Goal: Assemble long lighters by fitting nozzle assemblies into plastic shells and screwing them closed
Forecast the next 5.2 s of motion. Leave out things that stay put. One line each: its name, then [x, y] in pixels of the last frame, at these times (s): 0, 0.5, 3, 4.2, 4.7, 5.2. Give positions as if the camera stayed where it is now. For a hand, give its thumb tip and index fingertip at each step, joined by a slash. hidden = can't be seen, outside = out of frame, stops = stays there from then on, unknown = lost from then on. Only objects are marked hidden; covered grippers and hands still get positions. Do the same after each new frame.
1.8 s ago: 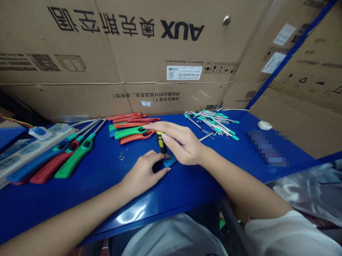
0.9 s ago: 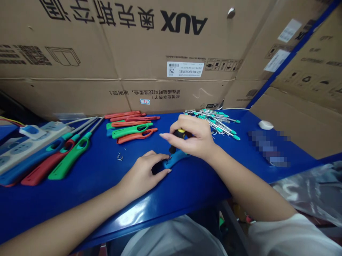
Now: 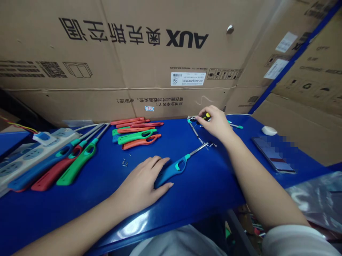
blue long lighter: [177, 166] [174, 160] hidden [75, 156] stops
black and yellow screwdriver: [205, 117] [206, 127] [199, 127] hidden [204, 133] [204, 133]
green plastic shell half: [135, 137] [135, 137] [135, 137] [132, 136] [169, 160] [166, 161]
left hand: [170, 182]/[171, 161] [162, 172]/[166, 166] unknown
right hand: [198, 118]/[200, 118] [205, 133]/[202, 129] [198, 131]/[200, 129] [183, 139]/[178, 137] [179, 163]/[177, 160] [180, 165]/[181, 161]

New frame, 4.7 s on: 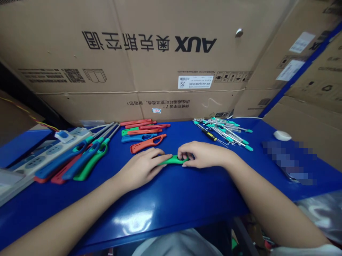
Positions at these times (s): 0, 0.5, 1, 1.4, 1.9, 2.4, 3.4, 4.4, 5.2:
green plastic shell half: [174, 161] [172, 163] [171, 163] [172, 164] [174, 161] [172, 161] [189, 172] [175, 171] [170, 164]
green plastic shell half: [174, 158] [172, 158] [172, 159] [174, 160] [175, 159] [172, 157] [173, 157] [167, 150] [167, 150]
left hand: [164, 165]/[172, 156] [165, 167]/[169, 155] [168, 167]/[167, 157] [168, 167]/[168, 161] [169, 167]/[166, 162] [169, 167]/[167, 161] [164, 162]/[166, 153] [167, 177]/[166, 171] [163, 170]/[161, 165]
right hand: [184, 165]/[182, 161] [185, 167]/[186, 163] [186, 169]/[188, 165] [187, 167]/[189, 166] [188, 163]/[190, 164] [188, 160]/[187, 161] [196, 166]/[201, 167] [233, 134]/[231, 133] [225, 124]/[223, 123]

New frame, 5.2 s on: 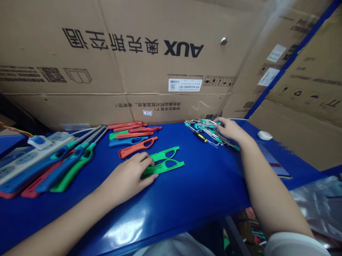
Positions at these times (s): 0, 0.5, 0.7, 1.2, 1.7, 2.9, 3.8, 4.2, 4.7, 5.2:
green plastic shell half: [162, 168] [161, 168] [158, 167] [157, 165] [160, 165] [160, 165] [156, 162] [156, 164] stops
metal nozzle assembly with teal tip and wires: [220, 124] [216, 120] [209, 118] [189, 139] [180, 150] [169, 170] [178, 156] [178, 156] [178, 156] [179, 160]
left hand: [155, 174]/[153, 169] [154, 174]/[152, 169] [151, 173]/[150, 169] [158, 164]/[155, 146] [157, 163]/[157, 145] [163, 172]/[167, 170] [154, 163]/[157, 156] [153, 164]/[153, 165] [150, 163]/[151, 166] [152, 165]/[153, 167]
right hand: [215, 126]/[213, 124] [214, 121]/[212, 119] [206, 121]/[207, 121] [184, 141]/[186, 140] [177, 152]/[179, 154] [168, 172]/[169, 177] [178, 157]/[177, 159] [179, 156]/[178, 158] [177, 158]/[179, 158] [181, 161]/[181, 162]

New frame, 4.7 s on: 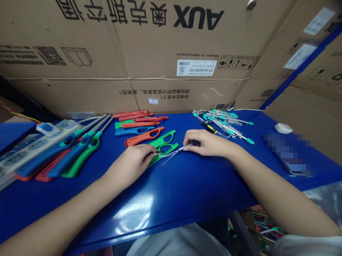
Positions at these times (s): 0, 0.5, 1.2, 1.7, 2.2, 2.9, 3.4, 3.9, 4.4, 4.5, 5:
metal nozzle assembly with teal tip and wires: [185, 147] [187, 151] [186, 151] [185, 153] [185, 153] [185, 152] [185, 153] stops
left hand: [156, 153]/[157, 156] [158, 155]/[159, 157] [157, 154]/[158, 157] [157, 153]/[158, 156] [157, 153]/[158, 156] [158, 153]/[158, 156] [158, 153]/[158, 156] [161, 156]/[161, 158] stops
right hand: [185, 149]/[186, 149] [188, 152]/[188, 154] [187, 152]/[187, 154] [186, 153]/[187, 154] [187, 153]/[187, 154] [188, 152]/[188, 154] [186, 154]/[188, 155] [181, 155]/[191, 153] [181, 162]/[177, 156] [179, 166]/[175, 160] [176, 158]/[174, 158]

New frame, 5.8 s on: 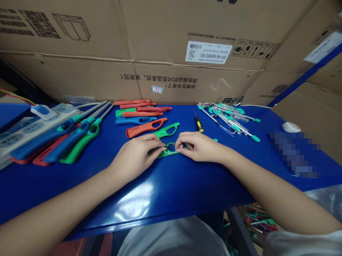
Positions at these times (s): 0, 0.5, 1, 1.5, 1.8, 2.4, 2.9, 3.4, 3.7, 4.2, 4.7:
left hand: [164, 148]/[166, 150] [166, 148]/[168, 149] [162, 151]/[164, 151] [162, 149]/[161, 150] [162, 148]/[159, 150] [158, 152]/[158, 153] [164, 152]/[162, 153] [163, 161]/[167, 150] [164, 159]/[169, 150] stops

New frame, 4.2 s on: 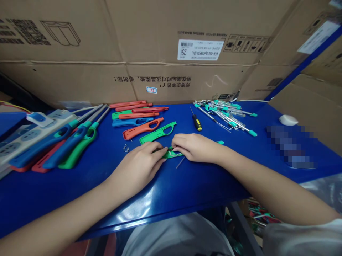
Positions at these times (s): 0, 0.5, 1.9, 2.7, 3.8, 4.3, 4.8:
metal nozzle assembly with teal tip and wires: [187, 149] [186, 149] [189, 151] [188, 151] [190, 149] [190, 149] [197, 145]
left hand: [164, 158]/[168, 152] [162, 159]/[168, 152] [161, 160]/[171, 154] [160, 164]/[171, 158] stops
right hand: [174, 149]/[176, 152] [174, 150]/[177, 150] [183, 155]/[182, 154] [184, 154]/[181, 154] [185, 154]/[185, 155] [185, 155]/[184, 157] [198, 120]/[197, 118]

